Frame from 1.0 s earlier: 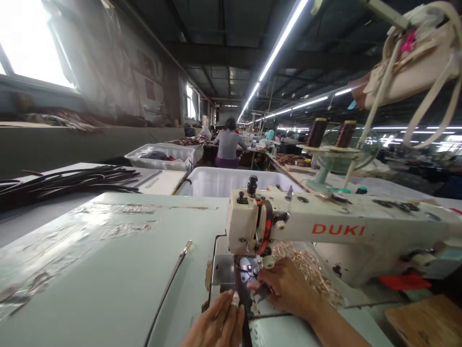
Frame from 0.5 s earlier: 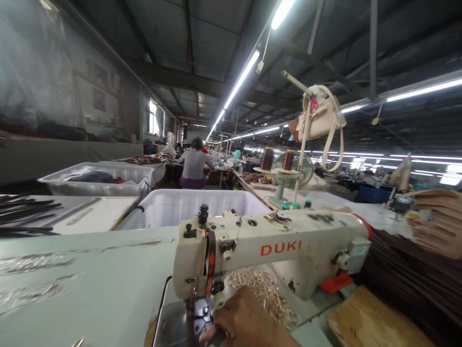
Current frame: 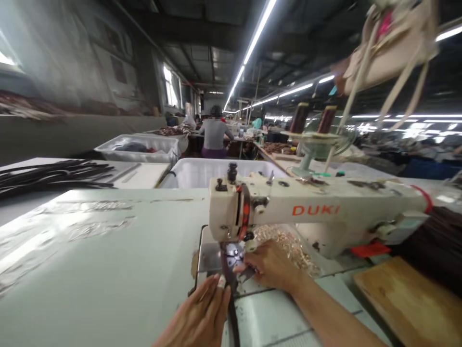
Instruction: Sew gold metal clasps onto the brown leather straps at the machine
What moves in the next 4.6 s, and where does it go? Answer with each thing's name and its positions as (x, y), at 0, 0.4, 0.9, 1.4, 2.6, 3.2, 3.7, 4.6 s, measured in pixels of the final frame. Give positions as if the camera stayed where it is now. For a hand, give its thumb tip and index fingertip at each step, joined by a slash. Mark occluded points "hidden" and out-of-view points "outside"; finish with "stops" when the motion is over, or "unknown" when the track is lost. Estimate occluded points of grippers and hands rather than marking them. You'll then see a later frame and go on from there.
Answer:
brown leather strap: (230, 294) (231, 321) (234, 328) (227, 297) (226, 288) (224, 267) (223, 258) (192, 286)
small thread snips: (245, 274) (245, 272) (246, 276) (245, 278) (245, 278) (245, 277) (244, 275) (236, 314)
left hand: (202, 329)/(229, 295) outside/(227, 297) outside/(229, 294) (198, 321)/(230, 292) (229, 339)/(227, 293) (223, 269)/(226, 272) (219, 260)/(221, 259) outside
right hand: (242, 272)/(250, 272) (244, 268)/(249, 271) (243, 270)/(249, 270) (237, 272)/(248, 272) (238, 274)/(249, 271) (242, 273)/(251, 273) (238, 272)/(250, 271) (232, 333)/(229, 309)

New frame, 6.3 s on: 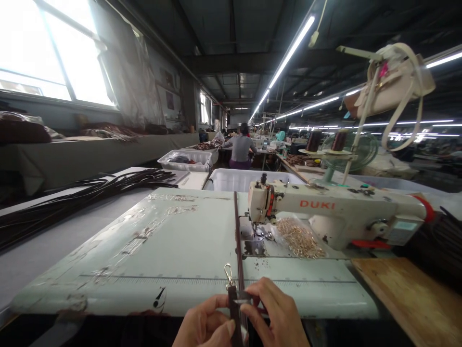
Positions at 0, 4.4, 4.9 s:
brown leather strap: hidden outside (234, 207)
small thread snips: (250, 303) hidden (273, 259)
right hand: (246, 306)/(246, 304) (388, 322)/outside (263, 264)/(272, 273)

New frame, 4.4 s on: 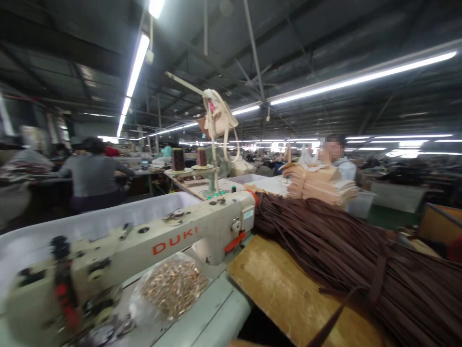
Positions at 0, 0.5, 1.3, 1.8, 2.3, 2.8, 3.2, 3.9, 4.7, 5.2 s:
brown leather strap: (334, 320) outside hidden hidden outside outside outside outside outside outside
gold metal clasp: hidden hidden hidden hidden (167, 285) outside outside outside outside outside
small thread snips: hidden outside hidden hidden (176, 282) outside outside outside outside outside
right hand: outside outside (145, 307)/(150, 316) (156, 292)/(158, 289) (170, 284)/(166, 288) outside outside outside outside outside

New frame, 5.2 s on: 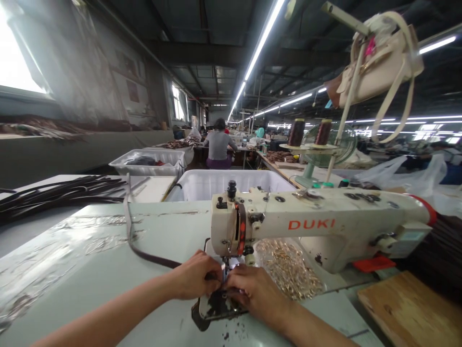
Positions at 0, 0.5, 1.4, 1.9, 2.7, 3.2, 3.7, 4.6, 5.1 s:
brown leather strap: (137, 252) (166, 231) (179, 198) (175, 198) (176, 199) (171, 201) (185, 196) (127, 253) (129, 253)
gold metal clasp: (224, 293) (227, 297) (227, 288) (226, 287) (225, 282) (222, 280) (232, 263) hidden hidden
small thread snips: (238, 291) (235, 287) (238, 289) (240, 291) (237, 278) (235, 299) (230, 295) hidden hidden
left hand: (214, 284)/(218, 290) (220, 280)/(224, 280) (221, 272)/(227, 273) (218, 278)/(228, 271) (219, 269)/(225, 272) (220, 261)/(227, 265) (221, 264)/(226, 264) (216, 267)/(219, 266) (216, 265)/(219, 264)
right hand: (229, 293)/(223, 294) (234, 283)/(226, 285) (236, 274)/(229, 276) (240, 278)/(241, 282) (244, 271)/(237, 272) (231, 290)/(231, 284) (238, 277)/(231, 273) (243, 262)/(240, 267) (243, 264)/(243, 272)

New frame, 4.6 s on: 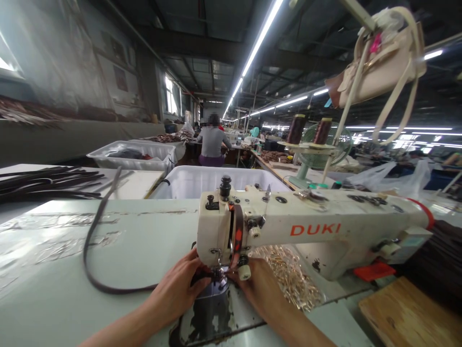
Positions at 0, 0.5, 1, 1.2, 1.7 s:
brown leather strap: (87, 265) (89, 265) (93, 265) (112, 271) (99, 322)
left hand: (204, 278)/(207, 276) (203, 276)/(207, 273) (206, 274)/(210, 271) (204, 291)/(210, 285) (209, 295)/(206, 303)
right hand: (235, 271)/(232, 277) (236, 274)/(234, 283) (236, 275)/(235, 283) (230, 282)/(233, 274) (223, 285)/(233, 271)

